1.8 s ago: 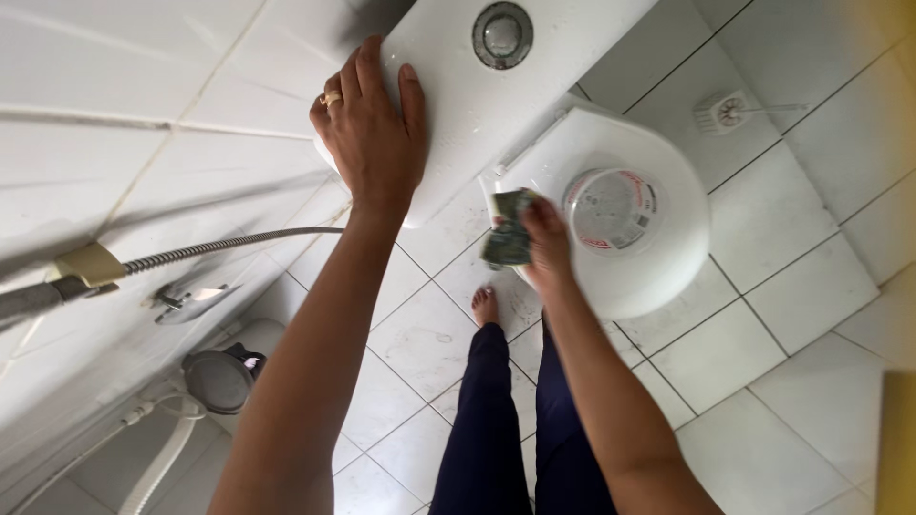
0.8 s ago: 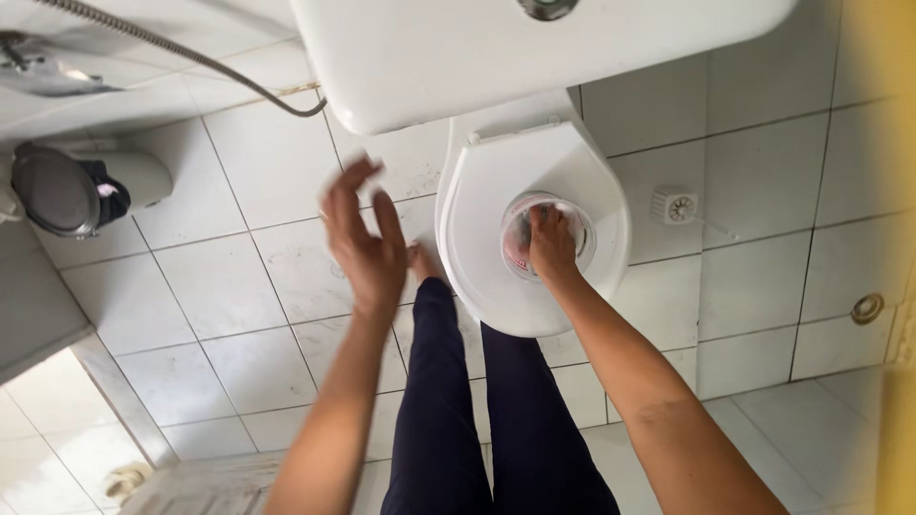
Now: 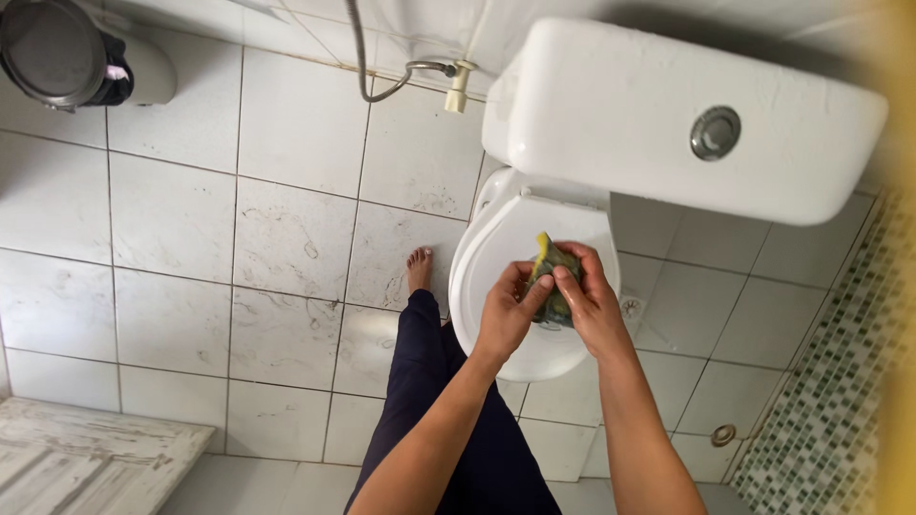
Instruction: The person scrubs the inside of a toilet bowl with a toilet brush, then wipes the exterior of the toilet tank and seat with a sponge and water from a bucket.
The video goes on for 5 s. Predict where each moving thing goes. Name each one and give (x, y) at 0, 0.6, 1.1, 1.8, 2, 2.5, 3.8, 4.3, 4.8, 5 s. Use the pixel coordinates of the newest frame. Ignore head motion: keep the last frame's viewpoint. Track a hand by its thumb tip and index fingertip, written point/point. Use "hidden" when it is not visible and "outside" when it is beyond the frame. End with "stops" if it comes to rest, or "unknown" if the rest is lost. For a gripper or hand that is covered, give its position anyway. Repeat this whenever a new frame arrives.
yellow and green sponge: (552, 278) (501, 80) (477, 62) (483, 94) (488, 44) (491, 49) (474, 110) (470, 101) (489, 94) (461, 98)
left hand: (543, 278)/(542, 274) (505, 109)/(496, 86) (472, 94)/(496, 62) (464, 130)/(502, 99) (473, 85)/(505, 56) (474, 84)/(508, 53) (459, 139)/(487, 114) (460, 103)/(475, 97) (471, 122)/(497, 103) (459, 102)/(475, 92)
right hand: (557, 265)/(554, 245) (622, 86)/(617, 45) (619, 99)/(619, 50) (611, 87)/(619, 35) (607, 87)/(616, 36) (602, 89)/(612, 38) (589, 84)/(601, 33) (586, 77)/(598, 23) stops

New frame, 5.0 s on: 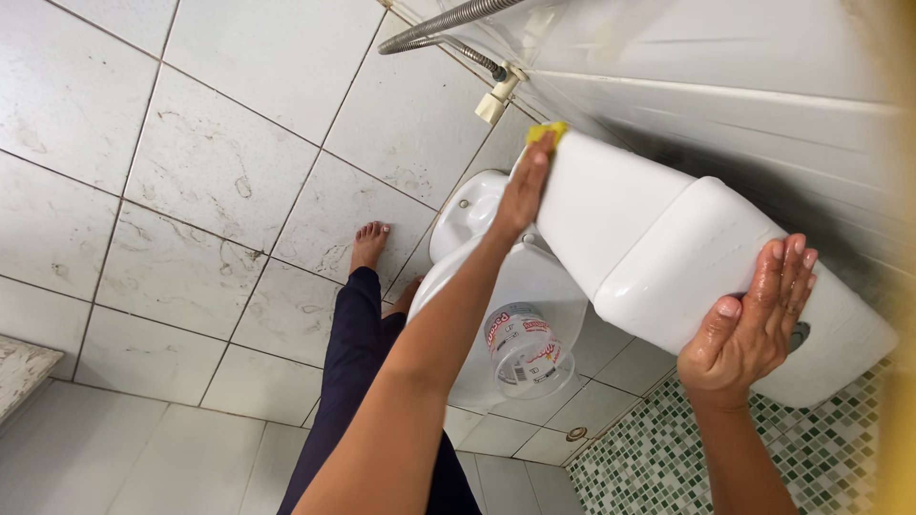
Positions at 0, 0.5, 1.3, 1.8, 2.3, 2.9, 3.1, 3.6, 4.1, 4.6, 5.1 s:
yellow and green sponge: (544, 137) (630, 201) (634, 240) (543, 168) (550, 179) (915, 499) outside outside (808, 262) (801, 248) (824, 265)
left hand: (546, 152)/(558, 130) (598, 237)/(630, 202) (611, 286)/(631, 223) (530, 173)/(550, 149) (552, 185)/(550, 173) outside/(887, 460) outside outside (711, 274)/(722, 202) (705, 258)/(716, 187) (722, 263)/(730, 181)
right hand: (733, 300)/(774, 245) (732, 292)/(772, 238) (755, 296)/(796, 240) (762, 302)/(807, 243) (765, 316)/(809, 258) outside outside outside (744, 271)/(833, 234) (731, 270)/(802, 230) (756, 276)/(835, 246)

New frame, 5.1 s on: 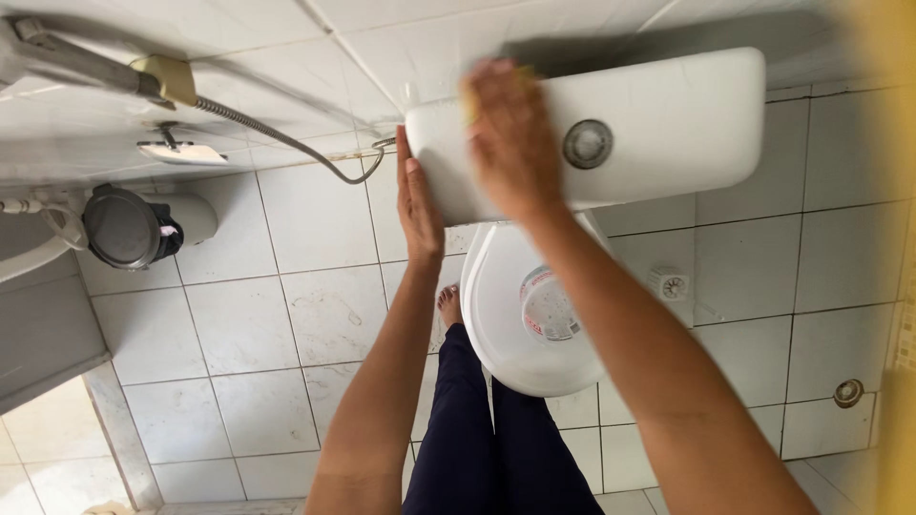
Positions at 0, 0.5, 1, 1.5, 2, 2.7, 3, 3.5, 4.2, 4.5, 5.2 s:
yellow and green sponge: (494, 94) (505, 91) (509, 111) (654, 137) (565, 324) (537, 336) (527, 240) (570, 214) (547, 216) (619, 186) (615, 190)
left hand: (410, 163)/(400, 129) (403, 164)/(395, 135) (465, 198)/(442, 158) (465, 146)/(439, 103) (519, 193)/(515, 127) (506, 199)/(501, 133) (501, 205)/(504, 141) (490, 213)/(498, 147) (493, 206)/(502, 140) (496, 205)/(505, 141) (497, 200)/(509, 137)
right hand: (476, 138)/(474, 87) (479, 138)/(481, 85) (486, 158)/(486, 103) (646, 139)/(659, 95) (561, 317)/(572, 311) (538, 331)/(534, 319) (532, 251)/(543, 229) (549, 220)/(573, 211) (536, 219)/(554, 210) (598, 202)/(619, 194) (610, 205)/(628, 199)

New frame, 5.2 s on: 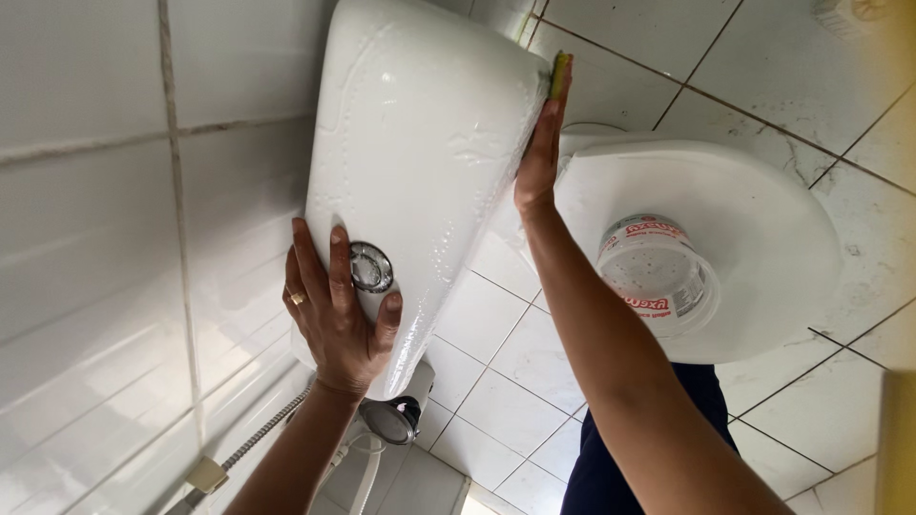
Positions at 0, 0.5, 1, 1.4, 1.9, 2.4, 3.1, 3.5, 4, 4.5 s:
yellow and green sponge: (558, 79) (487, 211) (480, 260) (516, 193) (451, 272) (438, 314) (450, 280) (470, 255) (488, 232) (639, 296)
left hand: (396, 292)/(337, 228) (397, 281)/(338, 218) (391, 284)/(327, 223) (393, 275)/(334, 220) (390, 276)/(331, 219) (377, 280)/(317, 219) (387, 277)/(327, 219) (372, 280)/(308, 220) (384, 265)/(311, 201) (430, 254)/(357, 169)
right hand: (565, 107)/(590, 63) (491, 230)/(519, 172) (477, 270)/(498, 227) (507, 217)/(529, 174) (450, 294)/(482, 242) (438, 319)/(465, 275) (438, 298)/(468, 252) (550, 70)/(536, 52) (483, 236)/(488, 217) (627, 317)/(644, 292)

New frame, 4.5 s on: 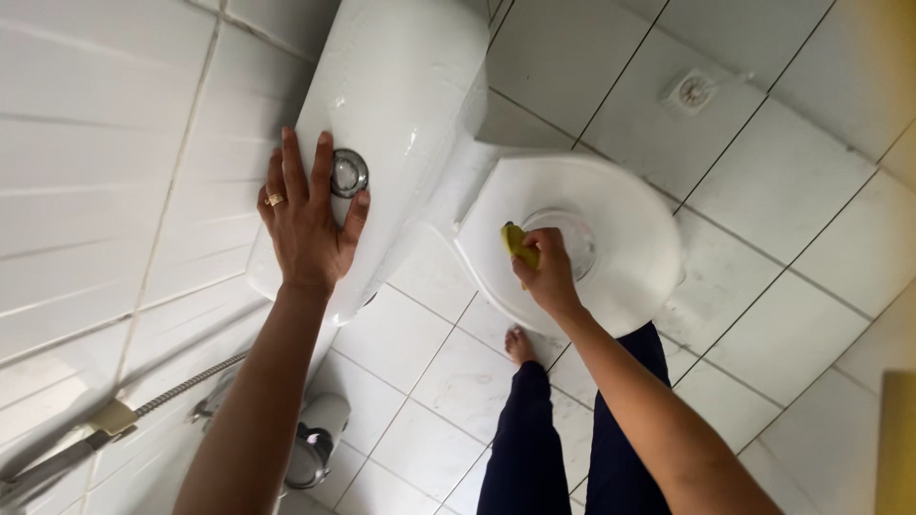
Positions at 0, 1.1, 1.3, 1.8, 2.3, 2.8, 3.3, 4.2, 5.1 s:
yellow and green sponge: (520, 246) (577, 175) (563, 59) outside outside outside (462, 6) (461, 20) (506, 65)
left hand: (367, 191)/(323, 137) (369, 184)/(318, 146) (436, 138)/(354, 91) (505, 88)/(412, 11) (500, 74)/(417, 4) (498, 71)/outside (500, 70)/outside (500, 70)/outside (494, 56)/outside
right hand: (512, 261)/(523, 243) (592, 160)/(547, 160) (586, 42)/(545, 29) outside outside (467, 8)/(443, 4) (475, 7)/(456, 10) (481, 25)/(462, 25) (514, 51)/(503, 50)

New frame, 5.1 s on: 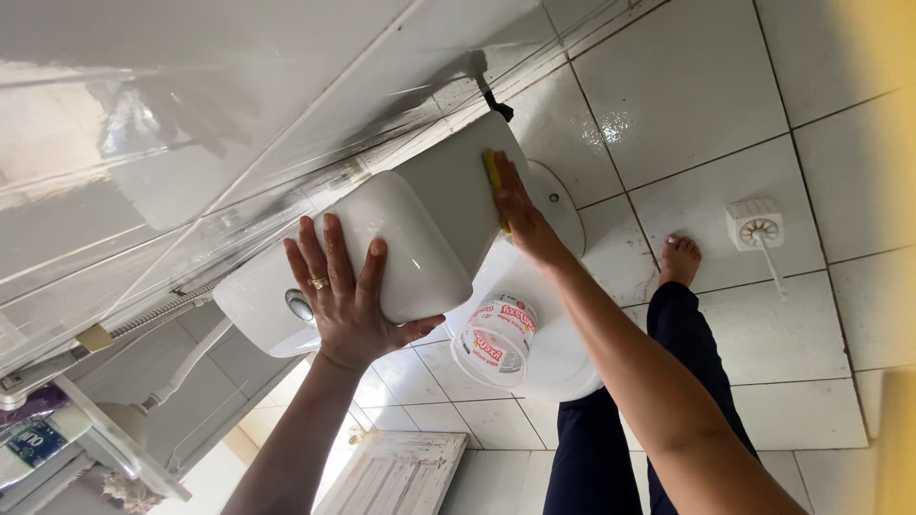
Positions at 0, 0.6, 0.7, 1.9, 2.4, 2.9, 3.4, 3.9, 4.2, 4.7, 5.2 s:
yellow and green sponge: (494, 183) (515, 147) (479, 110) (467, 266) (433, 292) (410, 308) (314, 296) (258, 274) (262, 247) (242, 331) (196, 353)
clear plastic tub with red label: (495, 342) (495, 342) (495, 342) (495, 342) (495, 342) (495, 342) (495, 342) (495, 342) (495, 342) (493, 299) (485, 309)
left hand: (444, 317)/(379, 237) (444, 318)/(376, 235) (443, 315)/(375, 233) (447, 321)/(368, 239) (447, 324)/(346, 241) (418, 301)/(349, 249) (388, 344)/(324, 339) (485, 371)/(464, 351) (494, 349)/(474, 329) (497, 324)/(481, 300) (484, 332)/(461, 301)
right hand: (504, 184)/(501, 151) (517, 156)/(515, 130) (493, 134)/(481, 104) (477, 292)/(464, 229) (421, 331)/(404, 276) (412, 355)/(384, 310) (362, 327)/(310, 308) (314, 312)/(261, 278) (286, 293)/(237, 220) (285, 354)/(227, 325) (262, 362)/(182, 376)

